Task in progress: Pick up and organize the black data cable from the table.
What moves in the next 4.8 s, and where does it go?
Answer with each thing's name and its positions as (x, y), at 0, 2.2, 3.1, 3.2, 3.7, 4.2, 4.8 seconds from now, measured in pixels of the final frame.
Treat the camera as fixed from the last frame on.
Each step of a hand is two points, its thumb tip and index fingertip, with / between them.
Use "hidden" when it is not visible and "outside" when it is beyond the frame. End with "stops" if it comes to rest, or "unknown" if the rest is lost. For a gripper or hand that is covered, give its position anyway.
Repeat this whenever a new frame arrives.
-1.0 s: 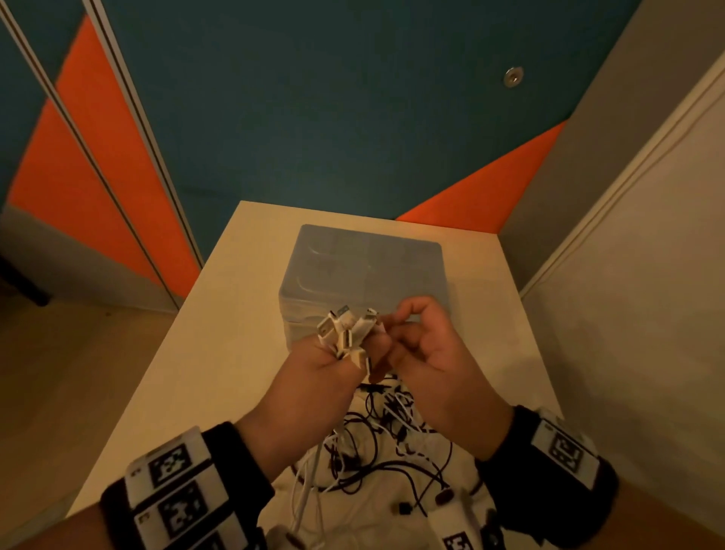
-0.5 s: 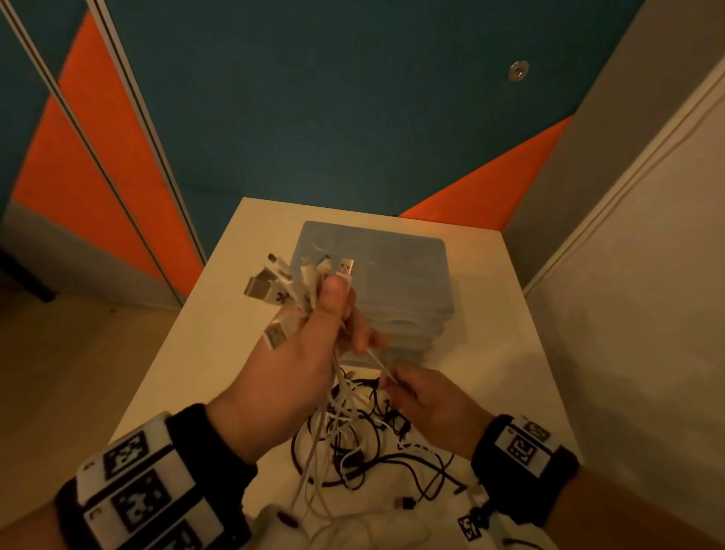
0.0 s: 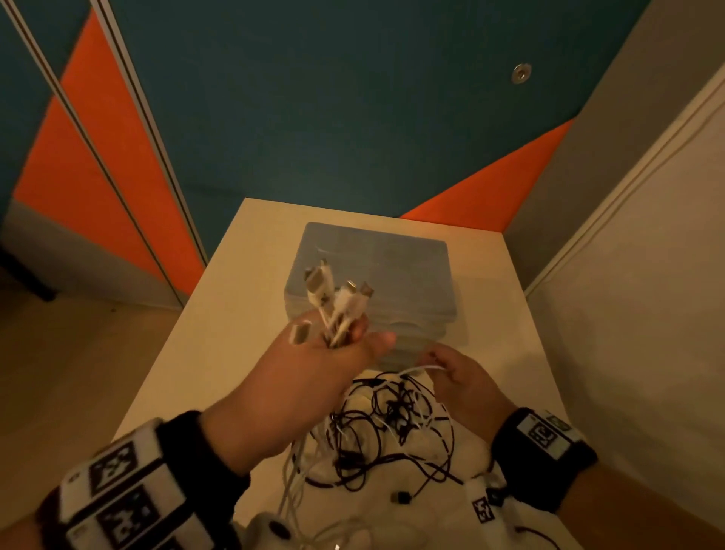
bundle of white USB cables: (333, 318) (309, 346) (274, 351) (273, 353) (271, 370) (251, 368) (244, 366)
tangle of black and white cables: (387, 417) (393, 427) (376, 437) (376, 437) (372, 423) (358, 428) (372, 412)
left hand: (391, 333)/(352, 355) (370, 345)/(354, 402) (308, 330)/(315, 384) (309, 339)/(315, 393) (314, 359)/(315, 415) (287, 354)/(289, 410) (280, 354)/(282, 411)
right hand: (425, 364)/(417, 370) (426, 398)/(418, 405) (367, 535)/(335, 545) (370, 478)/(345, 485) (404, 426)/(406, 426) (375, 419)/(369, 396) (365, 421)/(345, 406)

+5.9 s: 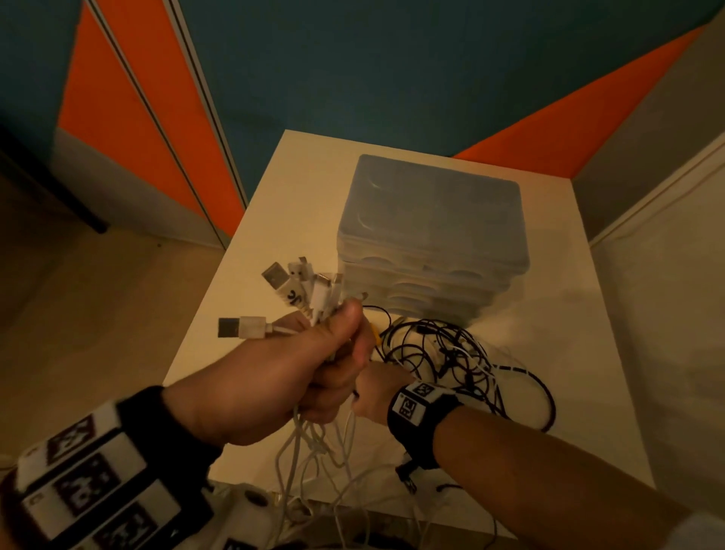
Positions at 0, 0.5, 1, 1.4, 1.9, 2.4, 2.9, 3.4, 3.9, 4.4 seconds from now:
bundle of white USB cables: (310, 308) (323, 312) (338, 264) (283, 232) (387, 308) (402, 299) (422, 274) (381, 186) (428, 306) (431, 299)
tangle of black and white cables: (439, 357) (412, 363) (489, 392) stops
left hand: (360, 310)/(351, 368) (359, 296)/(385, 345) (390, 240)/(394, 292) (331, 187)/(339, 259) (452, 326)/(423, 350) (493, 356)/(475, 353) (475, 282)/(476, 321) (472, 183)/(448, 239) (475, 338)/(448, 354) (478, 315)/(483, 340)
right hand: (353, 396)/(363, 393) (422, 315)/(413, 316) (402, 408)/(405, 409) (427, 392)/(408, 394) (463, 316)/(458, 313) (468, 308)/(465, 290) (454, 332)/(470, 266) (447, 364)/(438, 371) (452, 338)/(452, 359) (420, 342)/(417, 348)

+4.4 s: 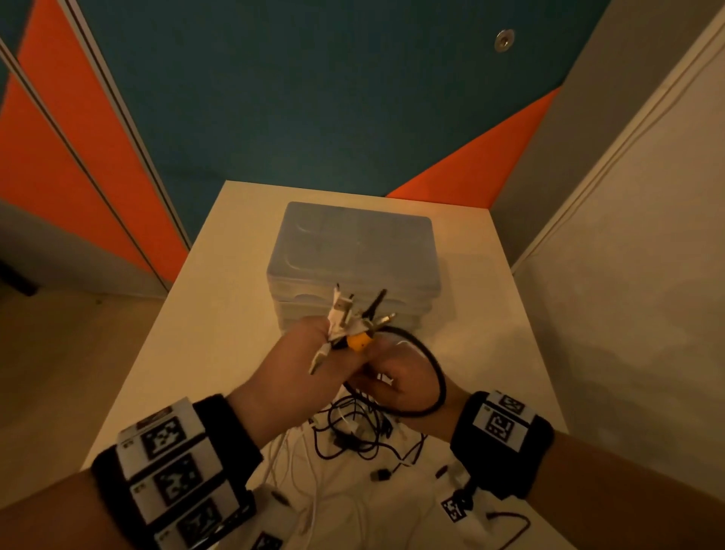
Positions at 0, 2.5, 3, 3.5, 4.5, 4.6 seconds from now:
bundle of white USB cables: (338, 329) (272, 345) (260, 347) (249, 349) (281, 320) (268, 312)
thick black cable with orange tie: (419, 349) (290, 478) (275, 473) (262, 469) (321, 443) (311, 438)
tangle of black and white cables: (362, 422) (371, 402) (354, 407) (326, 415) (330, 425) (336, 407)
left hand: (380, 339)/(384, 360) (333, 367)/(317, 419) unknown
right hand: (345, 370)/(344, 376) (396, 411)/(384, 414) unknown

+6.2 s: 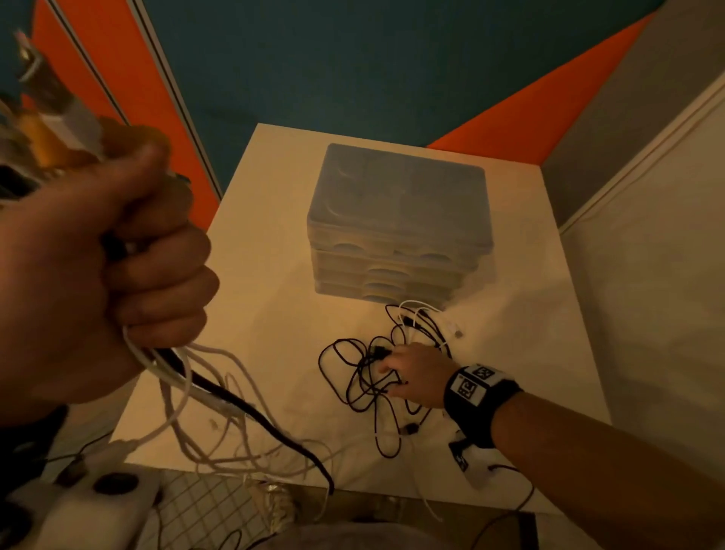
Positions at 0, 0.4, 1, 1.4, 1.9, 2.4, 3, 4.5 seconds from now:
bundle of white USB cables: hidden hidden (191, 230) (297, 271) (376, 270) (333, 229) (187, 96) (324, 181)
thick black cable with orange tie: hidden hidden (274, 406) (316, 425) (351, 403) (348, 368) (314, 315) (333, 344)
thin black USB data cable: (365, 386) (365, 386) (377, 386) (382, 385) (405, 362) (403, 277) (356, 312) (370, 329)
tangle of black and white cables: (413, 340) (415, 352) (426, 362) (426, 362) (426, 362) (426, 362) (396, 370) (405, 367)
right hand: (385, 389)/(379, 368) (387, 390)/(374, 386) (423, 420)/(410, 414) (421, 354)/(407, 351) (424, 291)/(443, 267) (399, 304)/(406, 285) (414, 336)/(404, 338) (403, 311)/(393, 323)

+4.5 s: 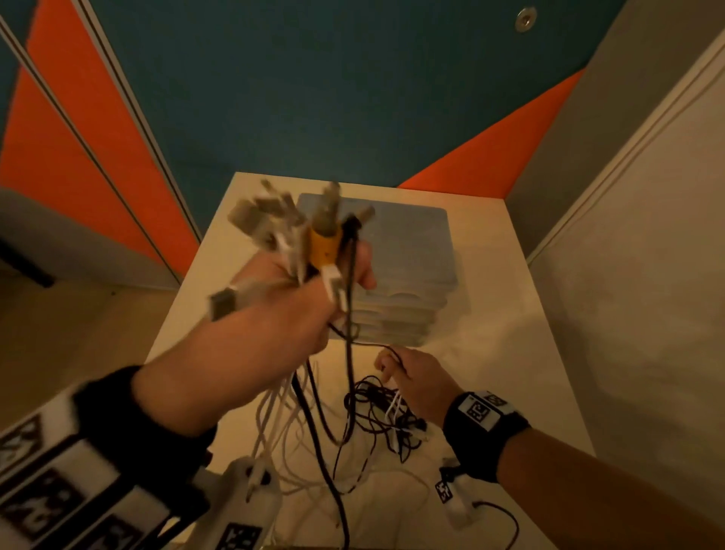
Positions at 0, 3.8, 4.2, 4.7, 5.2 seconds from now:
bundle of white USB cables: (292, 252) (352, 334) (388, 359) (375, 341) (372, 358)
thick black cable with orange tie: (306, 408) (304, 468) (319, 483) (309, 467) (312, 469)
thin black USB data cable: (349, 380) (352, 419) (382, 439) (362, 440) (368, 435)
tangle of black and white cables: (387, 414) (386, 394) (402, 402) (389, 404) (385, 407)
left hand: (353, 254)/(366, 296) (367, 340)/(365, 358) (383, 377)/(372, 379) (380, 359)/(359, 375) (365, 370)/(357, 379)
right hand: (383, 355)/(375, 367) (389, 352)/(391, 367) (393, 334)/(385, 342) (385, 360)/(379, 357) (376, 348)/(364, 347)

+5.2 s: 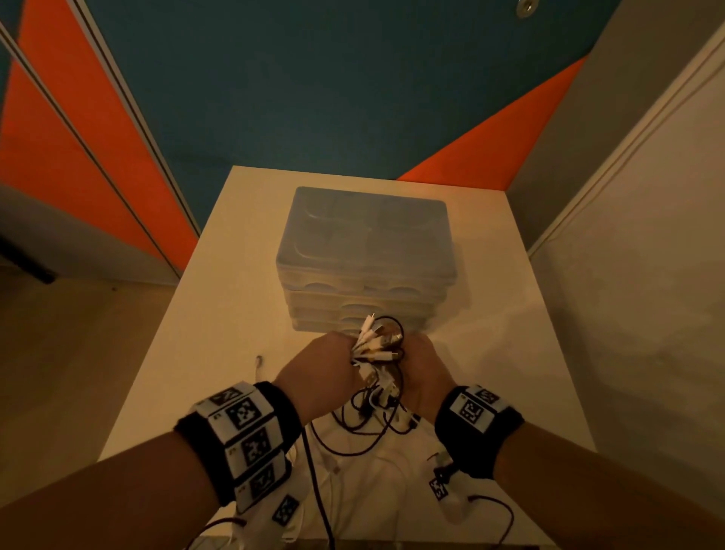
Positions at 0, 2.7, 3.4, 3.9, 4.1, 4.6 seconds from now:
bundle of white USB cables: (372, 354) (263, 248) (235, 249) (205, 228) (172, 220) (316, 303)
thick black cable with orange tie: (312, 465) (274, 407) (282, 417) (271, 405) (262, 397) (305, 459)
thin black USB data cable: (368, 431) (338, 416) (328, 467) (329, 412) (332, 445) (350, 489)
tangle of black and white cables: (383, 406) (396, 377) (400, 395) (384, 399) (384, 399) (373, 402)
left hand: (364, 366)/(357, 375) (305, 243)/(332, 251) (303, 232)/(341, 267) (276, 204)/(315, 247) (246, 187)/(289, 234) (376, 293)/(393, 346)
right hand: (376, 344)/(364, 342) (372, 422)/(381, 431) (433, 442)/(415, 397) (354, 487)/(346, 495) (384, 531)/(402, 548) (423, 395)/(409, 398)

